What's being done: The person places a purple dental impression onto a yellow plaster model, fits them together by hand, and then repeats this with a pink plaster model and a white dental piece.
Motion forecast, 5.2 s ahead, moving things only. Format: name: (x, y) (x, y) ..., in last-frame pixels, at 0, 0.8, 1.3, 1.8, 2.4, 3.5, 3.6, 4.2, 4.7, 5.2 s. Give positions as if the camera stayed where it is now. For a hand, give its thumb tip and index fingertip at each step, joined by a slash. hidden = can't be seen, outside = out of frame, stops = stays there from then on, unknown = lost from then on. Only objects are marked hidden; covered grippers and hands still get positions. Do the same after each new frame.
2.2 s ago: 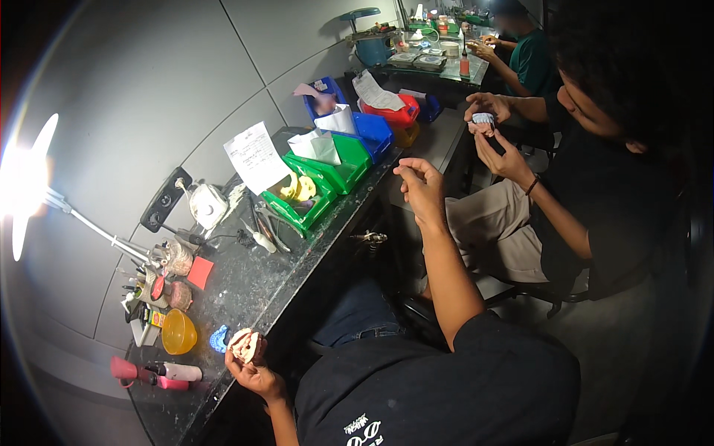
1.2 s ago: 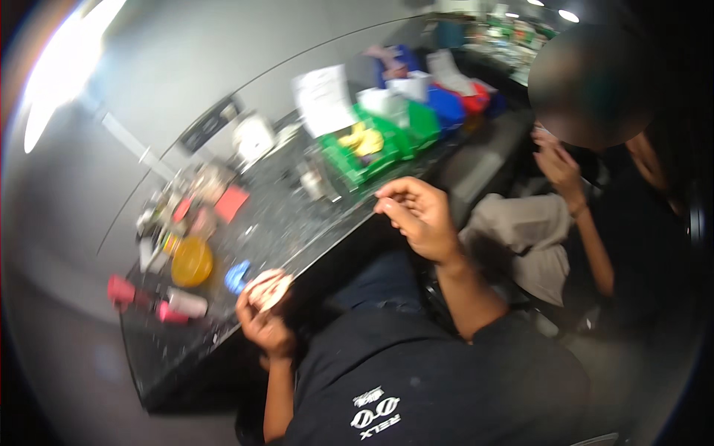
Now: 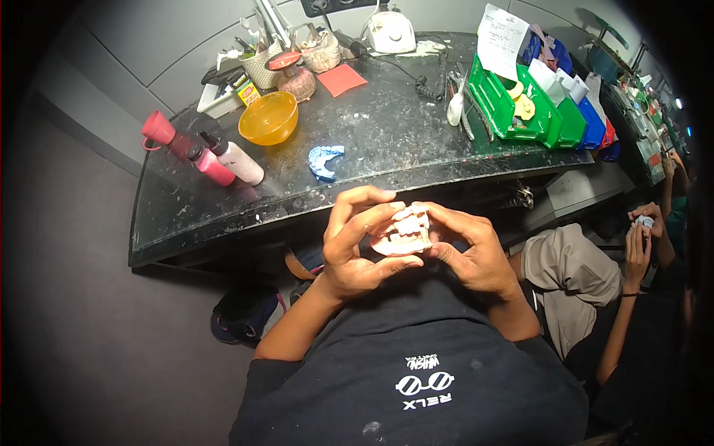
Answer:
left hand: (419, 262)/(397, 201) (424, 248)/(415, 204) (423, 244)/(413, 201) (416, 237)/(407, 200) (418, 245)/(415, 206) (422, 264)/(416, 213) (422, 264)/(415, 213) (418, 246)/(418, 208) (414, 230)/(403, 200) (426, 234)/(405, 196)
right hand: (424, 246)/(419, 202) (430, 227)/(424, 223) (437, 222)/(433, 229) (430, 227)/(430, 235) (432, 219)/(432, 233) (437, 236)/(437, 253) (437, 237)/(437, 252) (417, 249)/(419, 255) (395, 289)/(404, 279) (389, 320)/(394, 306)

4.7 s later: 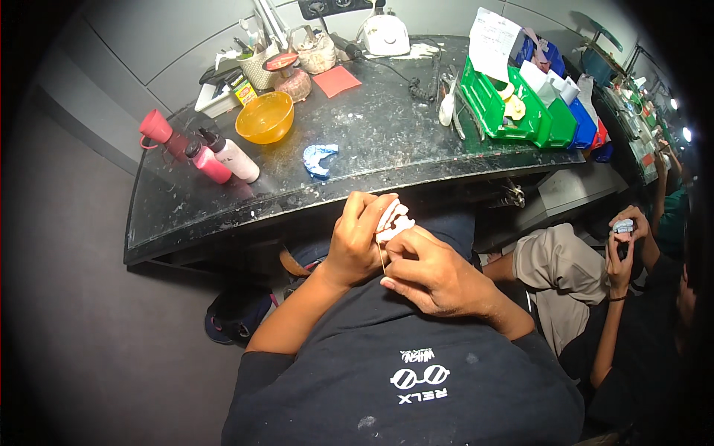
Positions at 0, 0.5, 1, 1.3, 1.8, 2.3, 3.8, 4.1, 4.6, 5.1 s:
pink plaster dental model set: (394, 222) (393, 225) (375, 218) (389, 234) (407, 216) stops
left hand: (406, 227)/(395, 197) (418, 230)/(397, 193) (384, 241)/(379, 189) (409, 269)/(401, 204) (397, 229)/(394, 186) (411, 248)/(389, 179) (404, 235)/(389, 182) (387, 209)/(406, 202) (377, 195)/(405, 212) (392, 212)/(407, 209)
right hand: (387, 284)/(396, 274) (381, 314)/(386, 300) (402, 246)/(412, 199) (402, 252)/(411, 207) (401, 247)/(427, 204) (420, 227)/(421, 191) (416, 221)/(408, 198) (415, 205)/(406, 204) (411, 205)/(403, 206) (412, 207)/(402, 198)

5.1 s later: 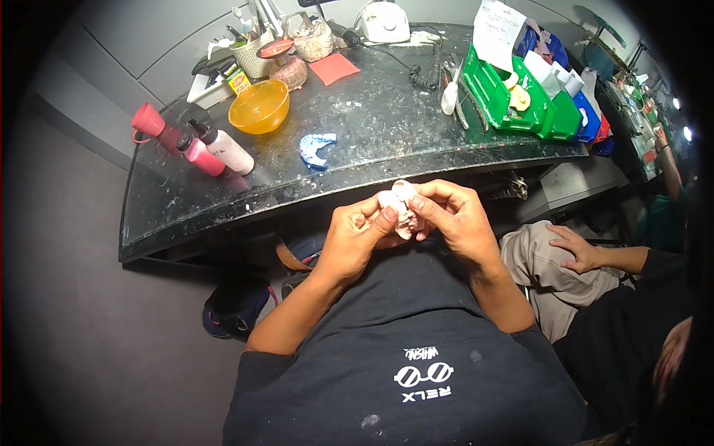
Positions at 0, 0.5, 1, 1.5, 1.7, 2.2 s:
pink plaster dental model set: (403, 209) (404, 208) (405, 212) (397, 202) (385, 199) (376, 196)
left hand: (393, 204)/(408, 201) (413, 237)/(384, 171) (415, 244)/(383, 175) (409, 226)/(383, 171) (378, 202)/(390, 182) (357, 193)/(380, 184)
right hand: (414, 199)/(403, 189) (422, 221)/(412, 188) (425, 226)/(413, 192) (413, 209)/(403, 185) (389, 187)/(388, 187) (378, 183)/(383, 179)

